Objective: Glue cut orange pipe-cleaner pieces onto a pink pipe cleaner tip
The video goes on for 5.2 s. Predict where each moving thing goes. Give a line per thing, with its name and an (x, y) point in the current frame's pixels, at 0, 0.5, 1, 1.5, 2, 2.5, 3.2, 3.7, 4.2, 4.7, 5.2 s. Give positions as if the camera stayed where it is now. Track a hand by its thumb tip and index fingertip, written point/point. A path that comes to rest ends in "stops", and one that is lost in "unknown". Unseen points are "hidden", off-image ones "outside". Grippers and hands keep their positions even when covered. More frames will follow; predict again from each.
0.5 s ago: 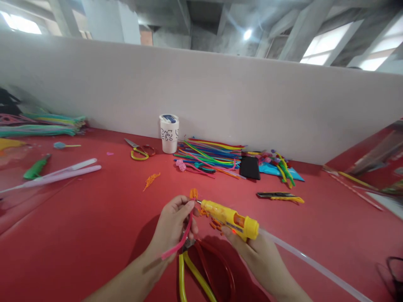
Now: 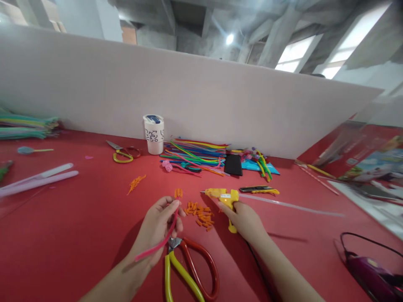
pink pipe cleaner with orange tip: (168, 235) (171, 238) (177, 252) (179, 258) (178, 261) (179, 261) (179, 260) (183, 254) (185, 251) (186, 250) (196, 233)
left hand: (181, 201)/(178, 208) (185, 205)/(182, 211) (196, 218)/(194, 226) (200, 223)/(198, 230) (200, 222)/(198, 229) (199, 222)/(197, 227) (199, 222)/(198, 227) (200, 223)/(198, 227) (201, 223)/(198, 228) (202, 223)/(197, 227) (199, 226)/(199, 232)
right hand: (222, 202)/(231, 216) (199, 221)/(197, 226) (209, 215)/(208, 219) (207, 214)/(204, 218) (202, 222)/(201, 215) (203, 222)/(206, 214) (204, 222)/(203, 215) (206, 224)/(204, 216) (208, 225)/(206, 219) (208, 226)/(207, 219) (208, 233)/(208, 230)

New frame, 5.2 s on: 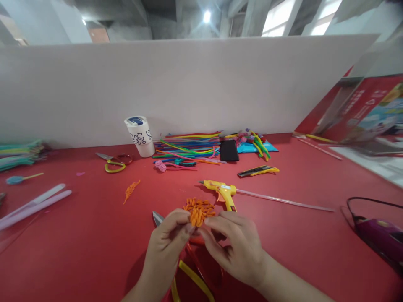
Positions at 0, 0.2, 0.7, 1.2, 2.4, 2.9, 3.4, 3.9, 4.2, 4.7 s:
yellow hot glue gun: (222, 190) (222, 190) (222, 190) (222, 190) (222, 190) (222, 190) (222, 190) (222, 191) (220, 190) (224, 181)
pink pipe cleaner with orange tip: (192, 232) (193, 232) (188, 256) (185, 255) (195, 257) (197, 258) (192, 258) (188, 253) (184, 224) (190, 239)
left hand: (195, 224)/(195, 230) (196, 225)/(196, 234) (196, 224)/(197, 231) (189, 230)/(197, 233) (196, 225)/(196, 235) (198, 225)/(199, 235) (197, 221)/(199, 231) (190, 219)/(188, 221) (188, 219)/(184, 223) (181, 207)/(186, 208)
right hand: (205, 230)/(203, 228) (205, 230)/(203, 230) (205, 225)/(201, 218) (211, 239)/(207, 235) (206, 230)/(204, 222) (205, 224)/(201, 217) (211, 214)/(209, 210) (223, 197)/(233, 205) (222, 195)/(228, 201) (222, 194)/(223, 197)

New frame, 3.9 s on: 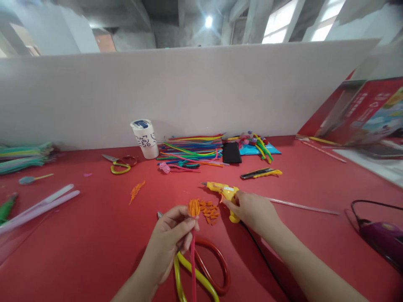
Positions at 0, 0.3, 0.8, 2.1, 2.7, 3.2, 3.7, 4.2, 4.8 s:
yellow hot glue gun: (225, 193) (223, 192) (227, 184) (233, 220) (231, 220) (231, 221) (231, 220) (240, 194) (231, 193)
pink pipe cleaner with orange tip: (193, 252) (190, 224) (195, 239) (195, 241) (195, 240) (195, 240) (195, 238) (189, 242) (191, 248)
left hand: (195, 219)/(193, 222) (193, 219)/(189, 223) (186, 207)/(191, 208) (190, 210)/(184, 217) (190, 211)/(184, 217) (189, 211)/(184, 217) (189, 210)/(185, 217) (183, 205)/(181, 213) (190, 209)/(187, 215)
right hand: (227, 199)/(237, 206) (226, 196)/(232, 203) (226, 196)/(226, 198) (221, 227)/(220, 226) (219, 227)/(217, 227) (218, 227)/(220, 232) (218, 228)/(220, 231) (228, 203)/(229, 216) (229, 197)/(242, 211)

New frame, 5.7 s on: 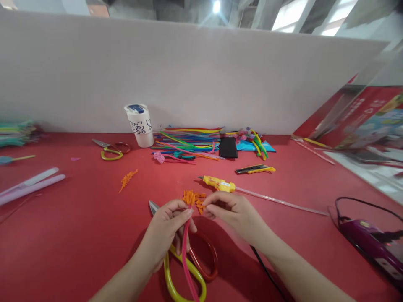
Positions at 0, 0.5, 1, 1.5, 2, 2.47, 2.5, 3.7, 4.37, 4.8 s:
pink pipe cleaner with orange tip: (184, 250) (190, 258) (191, 260) (193, 255) (197, 252) (197, 237) (197, 236) (199, 252) stops
left hand: (193, 208)/(191, 215) (198, 220)/(195, 227) (199, 221)/(196, 226) (201, 218)/(197, 225) (204, 223)/(199, 228) (196, 234)/(203, 243) (196, 234)/(203, 242) (205, 227)/(198, 234) stops
right hand: (208, 207)/(204, 209) (205, 216)/(207, 220) (206, 213)/(206, 216) (204, 217)/(201, 210) (206, 217)/(201, 212) (210, 245)/(209, 255) (211, 245)/(209, 255) (210, 225)/(207, 216) (209, 224)/(203, 217) (209, 225)/(202, 216)

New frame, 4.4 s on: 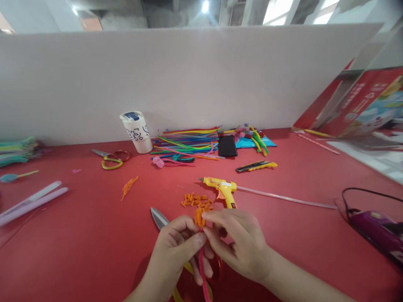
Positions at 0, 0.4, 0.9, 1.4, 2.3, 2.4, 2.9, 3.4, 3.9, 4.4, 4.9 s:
yellow hot glue gun: (223, 187) (223, 187) (223, 187) (223, 187) (220, 187) (219, 185) (226, 176) (231, 192) (227, 209) (223, 209) (227, 195)
pink pipe cleaner with orange tip: (201, 260) (201, 260) (201, 259) (201, 259) (189, 241) (189, 247) (185, 229) (185, 235) (188, 230) stops
left hand: (206, 232)/(201, 239) (207, 233)/(202, 238) (208, 232)/(202, 238) (208, 233)/(202, 240) (190, 215)/(183, 217) (188, 213)/(187, 216) (185, 211)/(182, 213) (179, 204)/(177, 209) (183, 206)/(177, 214) stops
right hand: (210, 228)/(203, 221) (210, 229)/(202, 220) (209, 229)/(202, 221) (210, 228)/(203, 224) (220, 193)/(230, 198) (220, 190)/(227, 194) (229, 195)/(225, 194) (225, 211)/(217, 209) (219, 220)/(221, 227) (215, 218)/(228, 236) unknown

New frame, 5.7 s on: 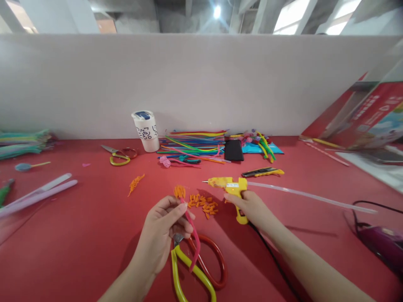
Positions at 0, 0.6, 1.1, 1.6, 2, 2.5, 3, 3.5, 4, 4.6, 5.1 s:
pink pipe cleaner with orange tip: (194, 229) (198, 235) (197, 235) (198, 236) (200, 239) (206, 246) (209, 253) (208, 252) (208, 251) (208, 247) (207, 242)
small orange pipe-cleaner piece: hidden hidden hidden hidden (207, 208) (209, 218) (212, 216) (210, 213) (209, 214) hidden hidden
left hand: (189, 203)/(182, 209) (195, 208)/(188, 212) (195, 208)/(190, 214) (196, 209)/(191, 215) (199, 212)/(193, 217) (207, 225)/(202, 226) (213, 230)/(206, 233) (211, 228)/(206, 230) (211, 229)/(207, 230) (212, 230)/(207, 232) (210, 241)/(213, 248)
right hand: (227, 194)/(234, 206) (219, 201)/(220, 204) (211, 215)/(208, 218) (202, 223)/(204, 226) (217, 218)/(205, 215) (215, 219)/(215, 223) (218, 216)/(220, 224) (216, 221)/(213, 212) (214, 221)/(211, 216) (216, 229)/(215, 224) (222, 241)/(218, 244)

